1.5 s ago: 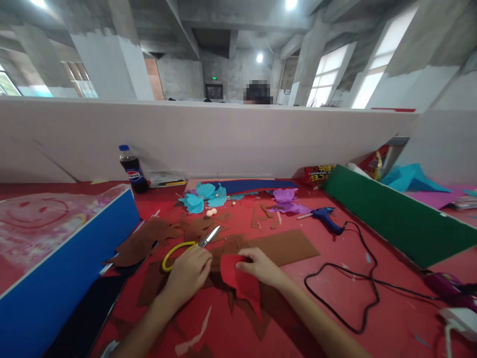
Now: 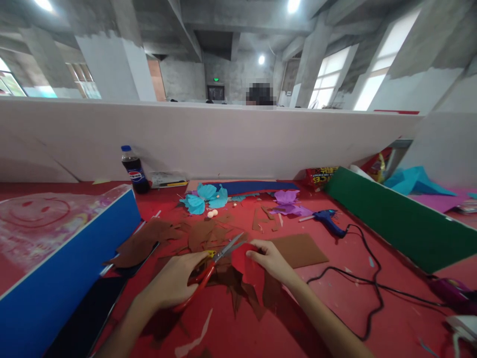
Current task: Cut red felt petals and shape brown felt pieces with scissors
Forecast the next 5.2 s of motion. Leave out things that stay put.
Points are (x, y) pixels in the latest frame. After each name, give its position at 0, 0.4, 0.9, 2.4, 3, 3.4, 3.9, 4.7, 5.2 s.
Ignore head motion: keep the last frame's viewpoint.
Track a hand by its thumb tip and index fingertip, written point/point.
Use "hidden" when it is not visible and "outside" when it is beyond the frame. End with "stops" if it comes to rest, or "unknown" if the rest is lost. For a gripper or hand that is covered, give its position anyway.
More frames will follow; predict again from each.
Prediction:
red felt petal layered on brown felt: (249, 267) (248, 269) (249, 268) (236, 285) (221, 252) (222, 253) (222, 258) (220, 250) (229, 260)
left hand: (204, 275)/(216, 258) (208, 276)/(219, 260) (207, 278)/(217, 264) (217, 263)/(221, 267) (201, 248)/(201, 249) (201, 249)/(201, 252) (209, 254)/(212, 251) (211, 250)/(215, 242) (220, 258)/(223, 250)
right hand: (248, 253)/(246, 256) (248, 254)/(244, 256) (249, 254)/(245, 256) (236, 272)/(232, 269) (241, 256)/(244, 256) (243, 253)/(246, 254) (243, 255)/(245, 255) (247, 248)/(246, 244) (236, 260)/(231, 256)

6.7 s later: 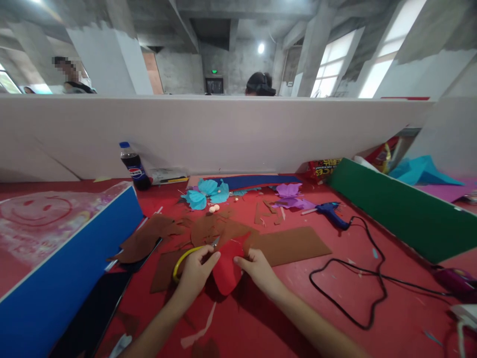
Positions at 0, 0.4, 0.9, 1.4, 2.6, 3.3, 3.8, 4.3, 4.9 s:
red felt petal layered on brown felt: (229, 266) (241, 250) (246, 242) (248, 237) (245, 243) (243, 247) (242, 250) stops
left hand: (218, 252)/(216, 262) (206, 256)/(199, 256) (198, 260)/(195, 255) (201, 265)/(210, 241) (206, 265)/(216, 250) stops
right hand: (234, 259)/(237, 265) (246, 246)/(247, 252) (253, 239)/(254, 247) (256, 234)/(251, 235) (253, 237)/(247, 242) unknown

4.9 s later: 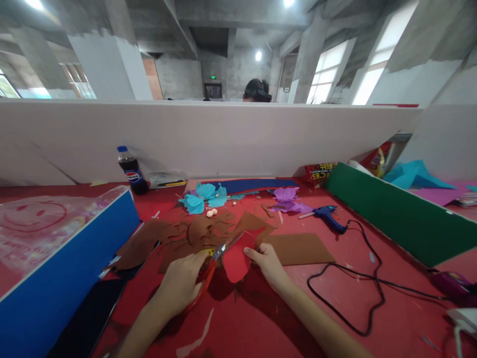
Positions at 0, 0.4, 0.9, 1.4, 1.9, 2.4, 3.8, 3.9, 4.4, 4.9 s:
red felt petal layered on brown felt: (238, 257) (239, 256) (237, 261) (238, 261) (236, 265) (237, 266) (238, 272) (238, 274) (239, 277) (236, 278)
left hand: (201, 273)/(211, 258) (201, 274)/(212, 259) (198, 275)/(211, 256) (202, 272)/(212, 258) (203, 275)/(212, 256) (205, 273)/(213, 260) (205, 276)/(212, 264) (205, 276)/(213, 261) (206, 276)/(213, 260) (210, 275)/(215, 264)
right hand: (246, 249)/(241, 255) (245, 249)/(243, 257) (243, 252)/(242, 259) (244, 252)/(241, 256) (242, 257)/(238, 257) (242, 257)/(239, 259) (244, 264)/(243, 269) (244, 265)/(243, 269) (243, 268)/(243, 274) (242, 268)/(243, 273)

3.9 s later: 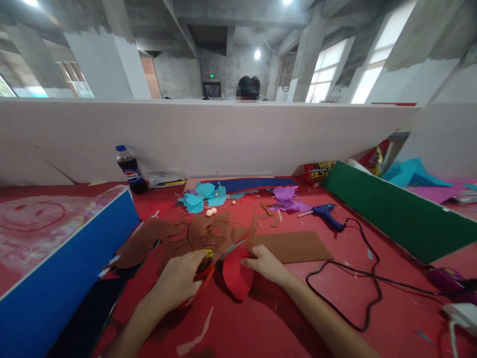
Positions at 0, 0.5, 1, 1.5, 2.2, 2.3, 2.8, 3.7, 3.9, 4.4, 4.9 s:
red felt petal layered on brown felt: (238, 272) (238, 275) (236, 276) (231, 275) stops
left hand: (205, 275)/(212, 259) (205, 275)/(213, 259) (210, 273)/(214, 263) (209, 273)/(213, 263) (210, 271)/(212, 266) (210, 272)/(212, 265) (209, 272)/(212, 268) (210, 273)/(213, 266) (210, 273)/(213, 268) stops
right hand: (243, 263)/(242, 267) (243, 266)/(242, 272) (242, 266)/(243, 271) (238, 266)/(237, 271) (237, 267)/(234, 269) (237, 267)/(234, 270) (237, 267)/(236, 271) (237, 267)/(235, 270) (237, 267)/(235, 271) (237, 268)/(237, 272) (236, 268)/(233, 271)

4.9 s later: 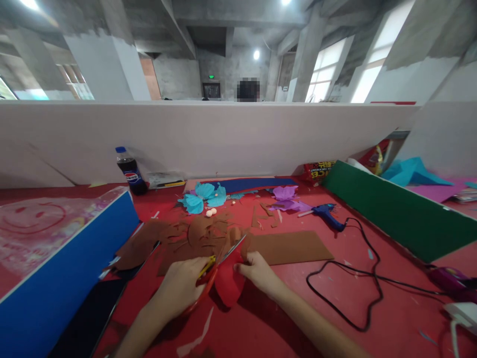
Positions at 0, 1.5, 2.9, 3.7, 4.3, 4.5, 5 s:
red felt petal layered on brown felt: (229, 278) (228, 282) (228, 282) (228, 282) (232, 282) (239, 281) (248, 282)
right hand: (236, 269)/(233, 272) (236, 271)/(237, 277) (236, 271)/(237, 276) (236, 271)/(238, 276) (239, 273)/(236, 276) (246, 272)/(247, 276) (253, 273)/(265, 269)

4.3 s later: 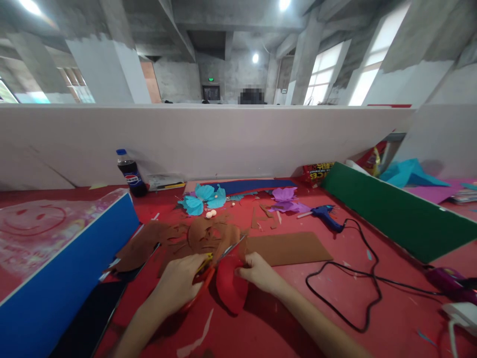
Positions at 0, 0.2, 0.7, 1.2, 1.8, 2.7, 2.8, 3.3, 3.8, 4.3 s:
scissors with yellow and red handles: (217, 258) (215, 259) (215, 259) (213, 258) (217, 261) (206, 251) (203, 252) stops
red felt petal layered on brown felt: (232, 283) (239, 283) (247, 283) (247, 285) (246, 290) (246, 289) (246, 288) (240, 287) (232, 285) (221, 261)
left hand: (208, 272)/(212, 266) (204, 274)/(210, 266) (204, 273)/(206, 273) (207, 274)/(214, 262) (207, 277)/(215, 259) (198, 267)/(201, 255) (196, 265)/(197, 253) (223, 273)/(228, 268) (221, 267)/(221, 277) (208, 256)/(206, 266)
right hand: (239, 274)/(236, 277) (246, 273)/(247, 277) (253, 274)/(265, 270) (253, 276)/(264, 271) (252, 283)/(261, 278) (251, 282)/(262, 278) (251, 281)/(262, 277) (245, 278)/(252, 280) (238, 281)/(239, 285) (235, 270)/(229, 271)

